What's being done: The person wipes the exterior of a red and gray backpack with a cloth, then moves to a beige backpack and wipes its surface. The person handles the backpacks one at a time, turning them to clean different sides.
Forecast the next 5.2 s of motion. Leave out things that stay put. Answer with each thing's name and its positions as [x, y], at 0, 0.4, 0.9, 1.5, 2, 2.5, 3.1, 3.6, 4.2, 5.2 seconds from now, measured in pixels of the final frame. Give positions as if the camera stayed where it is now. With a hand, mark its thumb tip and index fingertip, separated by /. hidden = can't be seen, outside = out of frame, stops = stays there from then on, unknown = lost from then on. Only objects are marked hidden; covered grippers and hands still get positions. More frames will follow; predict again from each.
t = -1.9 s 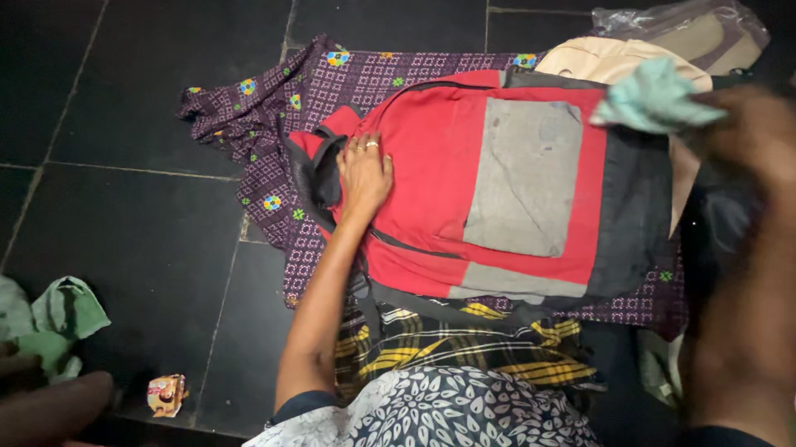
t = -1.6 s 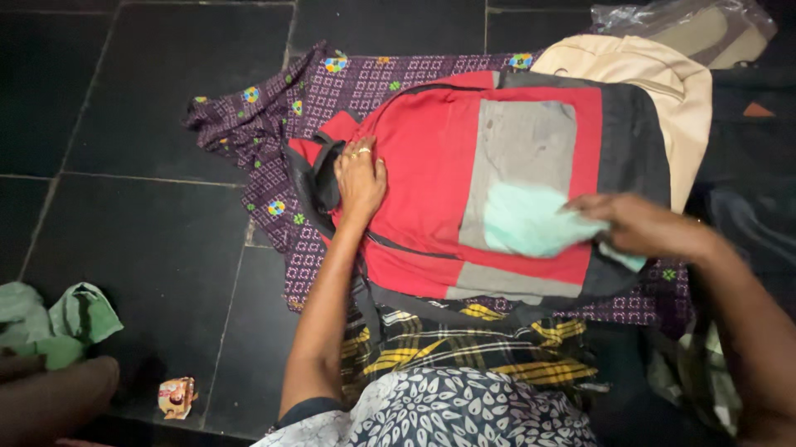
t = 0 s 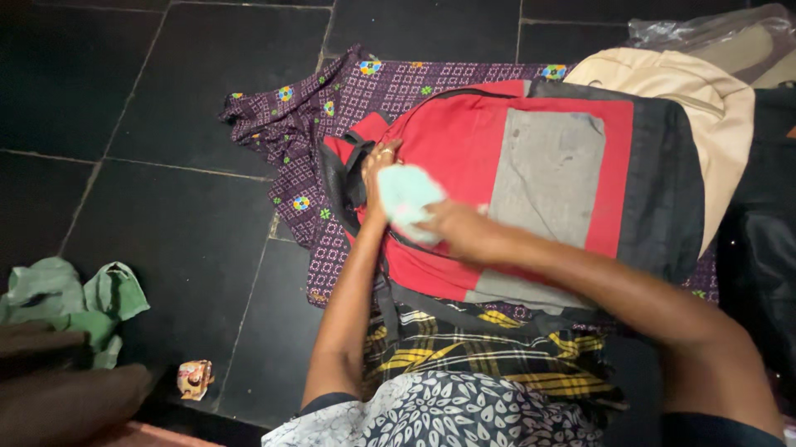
mint green cloth with pink stripe: [410, 201] [485, 260] [779, 115] [601, 140] outside [710, 152] [614, 173] [606, 163] [694, 52] [524, 84]
left hand: [402, 163]/[398, 142] [399, 161]/[397, 142] [398, 162]/[397, 143] [399, 162]/[397, 144] [398, 162]/[397, 144] [398, 162]/[397, 143] [399, 162]/[398, 144] [420, 150]/[399, 140] [398, 134]/[392, 141] [398, 134]/[391, 140]
right hand: [454, 243]/[418, 222] [531, 260]/[516, 258] [706, 196]/[708, 161] [641, 176]/[634, 163] [752, 211]/[748, 187] [695, 227]/[689, 198] [618, 204]/[627, 143] [605, 188]/[620, 138] [632, 124]/[662, 88] [509, 109]/[503, 90]

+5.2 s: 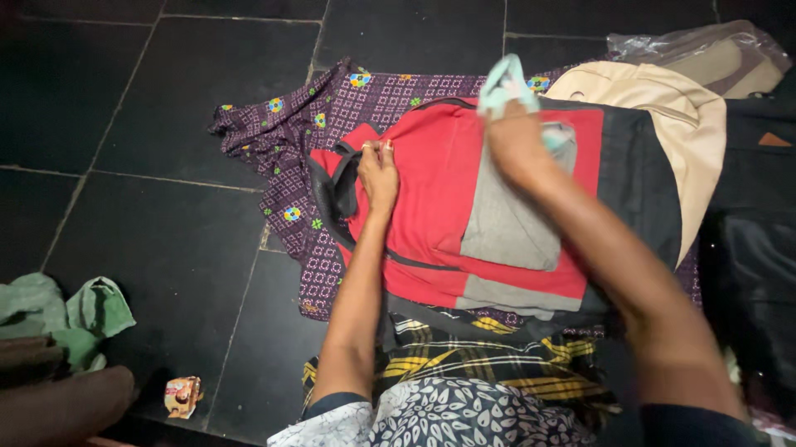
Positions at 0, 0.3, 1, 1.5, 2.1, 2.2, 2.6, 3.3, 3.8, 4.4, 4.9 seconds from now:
mint green cloth with pink stripe: [510, 94] [392, 113] [486, 139] [465, 138] [384, 285] [376, 299] [571, 44] [407, 179] [509, 120] [538, 79] [472, 157]
right hand: [496, 118]/[490, 101] [432, 135]/[415, 117] [509, 184]/[496, 175] [506, 157]/[483, 137] [440, 286]/[412, 276] [438, 283]/[410, 276] [559, 60]/[582, 19] [479, 186]/[448, 165] [518, 161]/[512, 141] [562, 111]/[565, 90] [522, 135]/[518, 124]

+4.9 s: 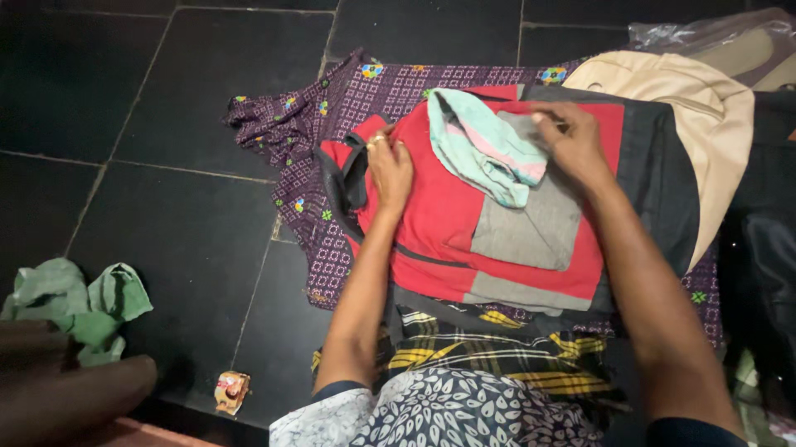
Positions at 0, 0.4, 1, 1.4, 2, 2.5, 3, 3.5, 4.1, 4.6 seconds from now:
mint green cloth with pink stripe: [485, 147] [485, 129] [518, 156] [501, 120] [522, 149] [513, 119] [518, 128] [504, 112] [485, 125] [494, 113]
left hand: [400, 140]/[393, 129] [524, 169]/[484, 117] [514, 192]/[511, 171] [499, 165]/[495, 147] [529, 167]/[549, 138] [528, 131]/[545, 103] [536, 147]/[561, 115] [532, 119]/[541, 104] [521, 122]/[527, 111] [533, 110]/[532, 103]
right hand: [537, 125]/[533, 113] [550, 127]/[544, 122] [574, 113]/[574, 101] [597, 106]/[597, 91] [616, 109]/[622, 96] [636, 113]/[653, 98] [619, 130]/[650, 104] [618, 130]/[647, 106] stops

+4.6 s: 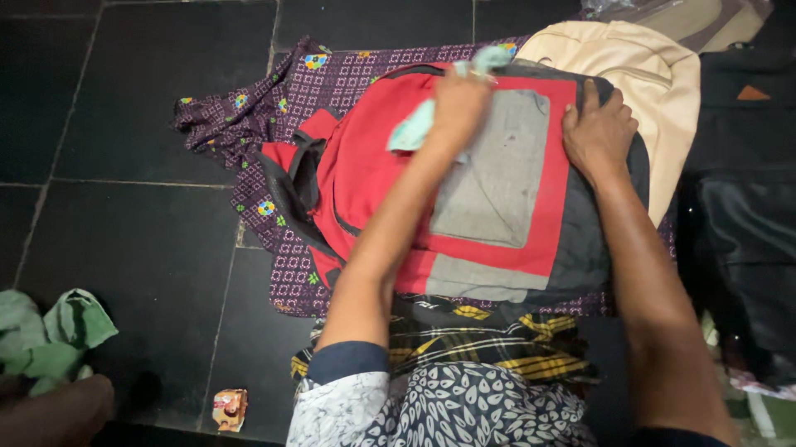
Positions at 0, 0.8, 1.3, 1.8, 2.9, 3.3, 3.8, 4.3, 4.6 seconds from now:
red and gray backpack: [464, 181] [456, 182] [463, 173] [496, 81] [469, 130] [466, 128] [475, 119] [473, 130] [473, 122]
mint green cloth with pink stripe: [445, 99] [465, 111] [372, 109] [314, 68] [462, 136] [509, 116] [430, 88] [415, 92] [549, 75]
left hand: [482, 93]/[482, 86] [475, 72]/[474, 48] [373, 74]/[367, 78] outside [465, 61]/[491, 37] [582, 40]/[619, 14] outside [452, 59]/[455, 39] [600, 35]/[637, 0]
right hand: [567, 111]/[593, 82] [580, 88]/[607, 76] [615, 40]/[620, 48] [675, 4]/outside [595, 140]/[615, 105] [596, 125]/[630, 104] [600, 107]/[620, 84] [597, 122]/[620, 102] [603, 103]/[629, 74]

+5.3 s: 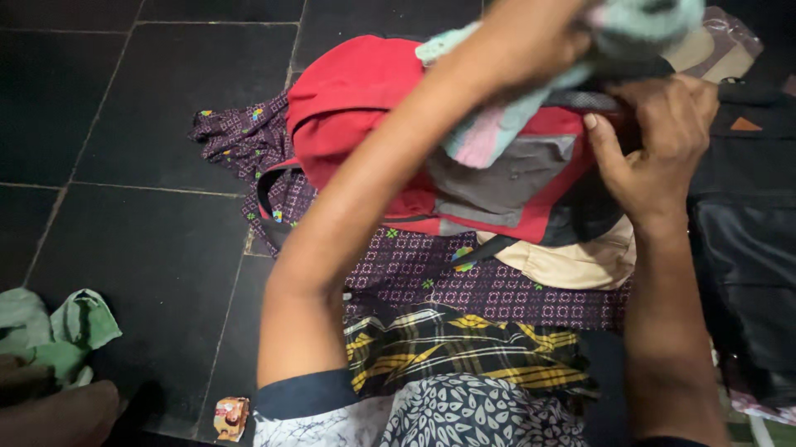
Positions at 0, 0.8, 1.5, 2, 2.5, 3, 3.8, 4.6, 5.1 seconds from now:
mint green cloth with pink stripe: [524, 98] [491, 101] [712, 91] [711, 105] [738, 112] [719, 152] [640, 128] [553, 129] [567, 163]
right hand: [598, 127]/[622, 109] [547, 103]/[589, 65] [681, 152]/[691, 115] [654, 145]/[677, 117] [692, 151]/[731, 112] [664, 180]/[712, 157] [571, 146]/[610, 120] [524, 169]/[507, 133] [530, 180]/[517, 161]

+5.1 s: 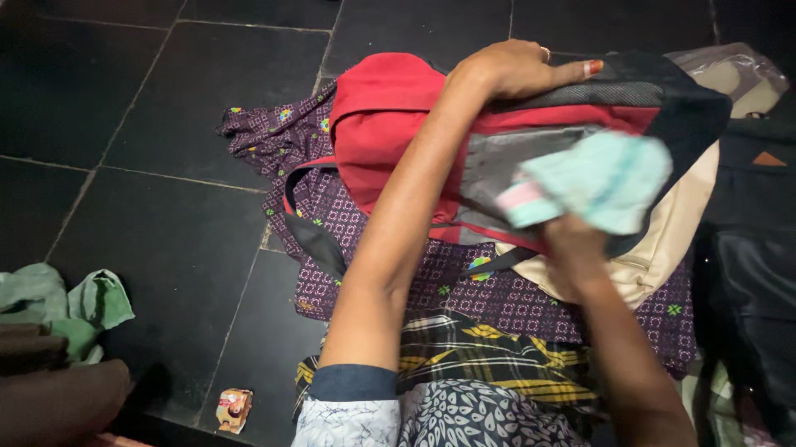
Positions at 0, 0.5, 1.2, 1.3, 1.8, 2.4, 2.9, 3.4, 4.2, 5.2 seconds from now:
red and gray backpack: [519, 149] [519, 148] [517, 148] [517, 146] [512, 142] [512, 148] [511, 146] [513, 150] [511, 149] [500, 152]
mint green cloth with pink stripe: [593, 181] [583, 182] [537, 187] [586, 176] [531, 195] [715, 148] [568, 144] [595, 136] [713, 124] [690, 162]
left hand: [596, 69]/[535, 72] [592, 70]/[534, 80] [590, 70]/[534, 85] [593, 68]/[534, 85] [593, 69]/[571, 65] [590, 68]/[531, 88] [588, 70]/[533, 82] [574, 65]/[528, 86] [569, 67]/[538, 81] [380, 66]/[369, 70]
right hand: [555, 196]/[544, 176] [564, 196]/[559, 174] [518, 207]/[513, 181] [546, 192]/[544, 166] [512, 219]/[496, 197] [645, 155]/[668, 133] [546, 179]/[547, 150] [569, 175]/[546, 135] [632, 138]/[666, 112] [641, 174]/[667, 153]

